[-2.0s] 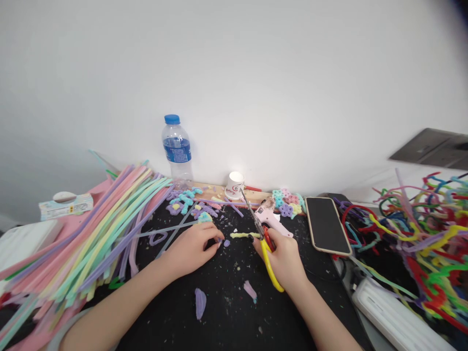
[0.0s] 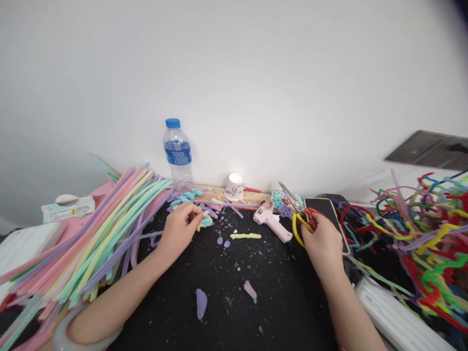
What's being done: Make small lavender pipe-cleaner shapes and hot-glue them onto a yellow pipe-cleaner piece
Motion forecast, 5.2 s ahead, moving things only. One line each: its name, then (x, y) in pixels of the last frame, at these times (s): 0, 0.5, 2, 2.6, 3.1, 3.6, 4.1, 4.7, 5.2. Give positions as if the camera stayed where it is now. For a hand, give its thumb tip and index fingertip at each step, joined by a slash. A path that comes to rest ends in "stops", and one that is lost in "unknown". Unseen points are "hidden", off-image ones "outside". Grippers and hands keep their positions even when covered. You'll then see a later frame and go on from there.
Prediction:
long lavender pipe cleaner: (222, 204) (222, 204) (271, 242) (270, 242) (271, 237) (270, 237) (269, 235) (275, 239) (275, 239)
left hand: (204, 213)/(201, 220) (203, 207)/(202, 215) (226, 242)/(229, 242) (225, 244)/(227, 247) (228, 250)/(230, 255) (229, 253)/(231, 261) (230, 252)/(232, 261) (227, 245)/(229, 250) (227, 248)/(229, 252)
right hand: (306, 224)/(308, 214) (310, 227)/(310, 216) (249, 239)/(250, 243) (249, 238)/(250, 244) (242, 245)/(245, 257) (241, 245)/(243, 258) (240, 242)/(244, 258) (240, 239)/(239, 256) (238, 242)/(237, 260)

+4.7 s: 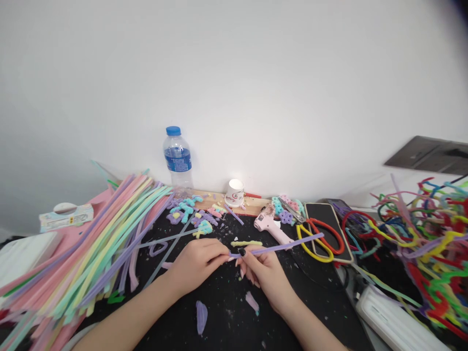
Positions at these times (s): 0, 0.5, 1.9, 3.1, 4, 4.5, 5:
long lavender pipe cleaner: (276, 248) (277, 248) (277, 247) (280, 299) (290, 276) (291, 285) (293, 297)
left hand: (228, 254)/(230, 260) (228, 257)/(230, 262) (231, 267)/(232, 270) (228, 259)/(235, 257) (233, 245)/(229, 265) (233, 244)/(227, 266) (236, 252)/(225, 268)
right hand: (241, 248)/(240, 266) (239, 251)/(238, 270) (239, 254)/(243, 273) (239, 259)/(234, 271) (239, 256)/(235, 269) (240, 257)/(233, 270) (239, 261)/(229, 264)

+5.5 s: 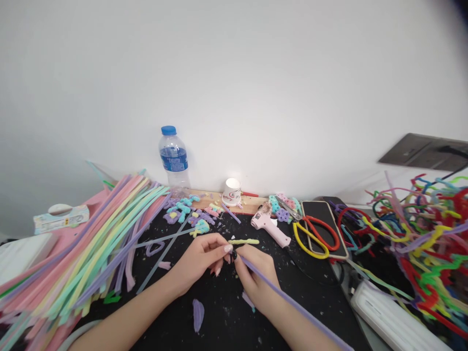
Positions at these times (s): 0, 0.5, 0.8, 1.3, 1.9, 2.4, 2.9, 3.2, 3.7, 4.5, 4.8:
pink hot glue gun: (268, 224) (268, 224) (268, 224) (266, 222) (277, 216) (259, 234) (257, 235) (257, 236) (257, 238) (258, 234) (257, 237)
long lavender pipe cleaner: (286, 297) (265, 301) (263, 300) (214, 295) (215, 296) (210, 297) stops
left hand: (232, 246)/(229, 256) (227, 239)/(224, 249) (229, 244)/(232, 250) (220, 233)/(224, 245) (224, 239)/(224, 252) (224, 241)/(218, 254) stops
right hand: (237, 257)/(234, 268) (236, 260)/(234, 275) (232, 260)/(228, 271) (270, 234)/(272, 216) (268, 228)/(269, 225) (253, 244)/(254, 249) (252, 244)/(257, 255) (252, 246)/(256, 254) (250, 249)/(259, 258) (253, 243)/(256, 252) (250, 248)/(257, 256)

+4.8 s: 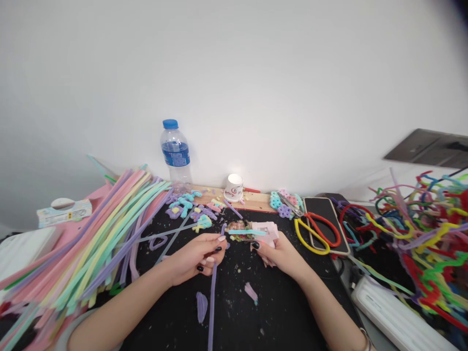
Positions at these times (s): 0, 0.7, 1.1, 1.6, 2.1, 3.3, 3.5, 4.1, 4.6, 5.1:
pink hot glue gun: (260, 233) (260, 232) (260, 233) (259, 231) (261, 229) (261, 228) (260, 233) (262, 228) (270, 213) (264, 215)
long lavender pipe cleaner: (213, 291) (212, 290) (212, 290) (212, 290) (212, 291) (211, 291) (211, 291) (211, 291) (206, 290) (200, 298)
left hand: (227, 238)/(221, 249) (228, 239)/(220, 250) (228, 239)/(220, 250) (228, 239)/(220, 250) (228, 239)/(220, 249) (227, 239)/(220, 250) (228, 239)/(219, 250) (228, 239)/(219, 250) (228, 239)/(220, 252) (232, 260)/(223, 278)
right hand: (253, 243)/(260, 251) (253, 242)/(262, 253) (253, 242)/(261, 253) (253, 240)/(261, 252) (255, 239)/(262, 251) (256, 238)/(260, 249) (253, 243)/(260, 252) (255, 237)/(262, 250) (270, 227)/(267, 216) (268, 227)/(264, 219)

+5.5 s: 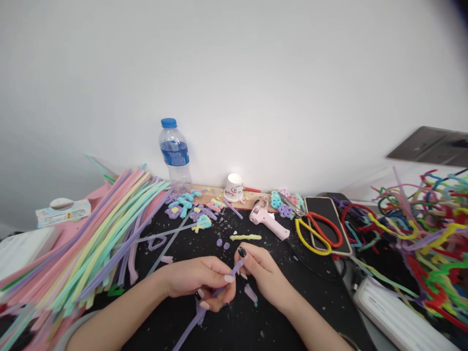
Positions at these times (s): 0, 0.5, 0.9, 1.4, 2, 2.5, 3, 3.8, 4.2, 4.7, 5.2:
pink hot glue gun: (267, 218) (267, 218) (267, 218) (267, 218) (267, 218) (267, 218) (267, 218) (267, 218) (265, 217) (283, 210) (264, 231)
long lavender pipe cleaner: (204, 309) (204, 297) (199, 297) (187, 295) (183, 297) (183, 296) (187, 292) (195, 293) (199, 291) (213, 285) (220, 277)
left hand: (237, 280)/(226, 303) (240, 265)/(231, 268) (240, 262)/(230, 272) (238, 261)/(232, 274) (238, 261)/(233, 275) (237, 262)/(234, 275) (237, 260)/(231, 271) (238, 260)/(233, 275) (235, 249)/(227, 261) (231, 240)/(225, 247) (230, 239)/(229, 252)
right hand: (241, 250)/(241, 272) (244, 246)/(248, 265) (246, 244)/(247, 263) (242, 248)/(245, 269) (238, 251)/(245, 271) (237, 251)/(241, 270) (244, 244)/(249, 265) (252, 242)/(251, 251) (271, 227)/(272, 213) (271, 223)/(272, 225) (258, 239)/(260, 247)

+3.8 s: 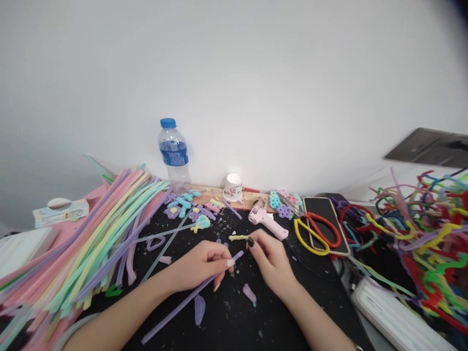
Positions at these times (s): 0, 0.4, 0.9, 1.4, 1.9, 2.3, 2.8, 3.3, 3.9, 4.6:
pink hot glue gun: (266, 218) (264, 218) (282, 210) (263, 231) (262, 230) (262, 230) (262, 230) (261, 231) stops
long lavender pipe cleaner: (194, 293) (198, 291) (212, 285) (219, 277) (217, 279) stops
left hand: (237, 261)/(232, 275) (234, 249)/(226, 261) (230, 240)/(224, 247) (229, 239)/(228, 252) (230, 241)/(226, 256) (229, 241)/(226, 256) (229, 242)/(225, 257) (230, 241)/(225, 255) stops
right hand: (251, 242)/(250, 251) (270, 227)/(271, 213) (270, 223)/(271, 226) (257, 239)/(259, 247) (256, 239)/(260, 253) (256, 238)/(258, 250) (256, 238)/(258, 252) (254, 240)/(261, 256) (253, 241)/(262, 257) (253, 244)/(263, 259)

